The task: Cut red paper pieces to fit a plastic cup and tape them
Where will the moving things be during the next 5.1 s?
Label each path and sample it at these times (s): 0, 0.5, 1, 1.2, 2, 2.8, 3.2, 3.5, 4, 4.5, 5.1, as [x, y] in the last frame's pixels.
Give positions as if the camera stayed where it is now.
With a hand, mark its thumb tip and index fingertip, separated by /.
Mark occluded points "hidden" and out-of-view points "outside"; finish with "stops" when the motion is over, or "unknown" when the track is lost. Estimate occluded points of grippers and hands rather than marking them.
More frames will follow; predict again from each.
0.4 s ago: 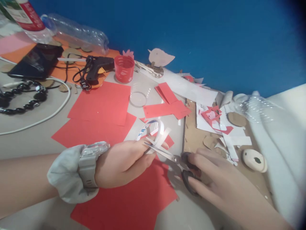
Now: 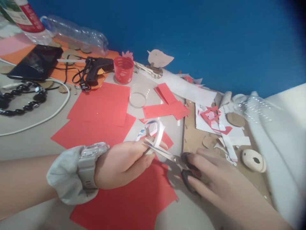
black-handled scissors: [176, 160] [176, 159] [176, 153] [178, 153] [177, 168] [196, 122] [200, 121] stops
white tape roll: [149, 135] [149, 135] [147, 138] [142, 130] [112, 115] stops
short white tape strip: hidden hidden hidden [157, 136] [163, 155] [167, 149] hidden hidden hidden [176, 144] [172, 144]
left hand: [153, 153]/[148, 164] [153, 153]/[148, 164] [157, 157]/[150, 162] [156, 148]/[152, 149] [167, 146]/[159, 142] [168, 109]/[181, 135] [163, 121]/[173, 135] [159, 120]/[175, 134] [154, 101]/[173, 114] [168, 190]/[167, 148] [170, 198]/[172, 148]
right hand: [187, 169]/[191, 173] [188, 167]/[194, 174] [183, 167]/[186, 168] [194, 169]/[193, 165] [197, 171]/[201, 175] [212, 132]/[208, 136] [180, 139]/[175, 128] [179, 138]/[171, 138] [189, 140]/[189, 142] [182, 134]/[183, 141] [177, 136]/[179, 142]

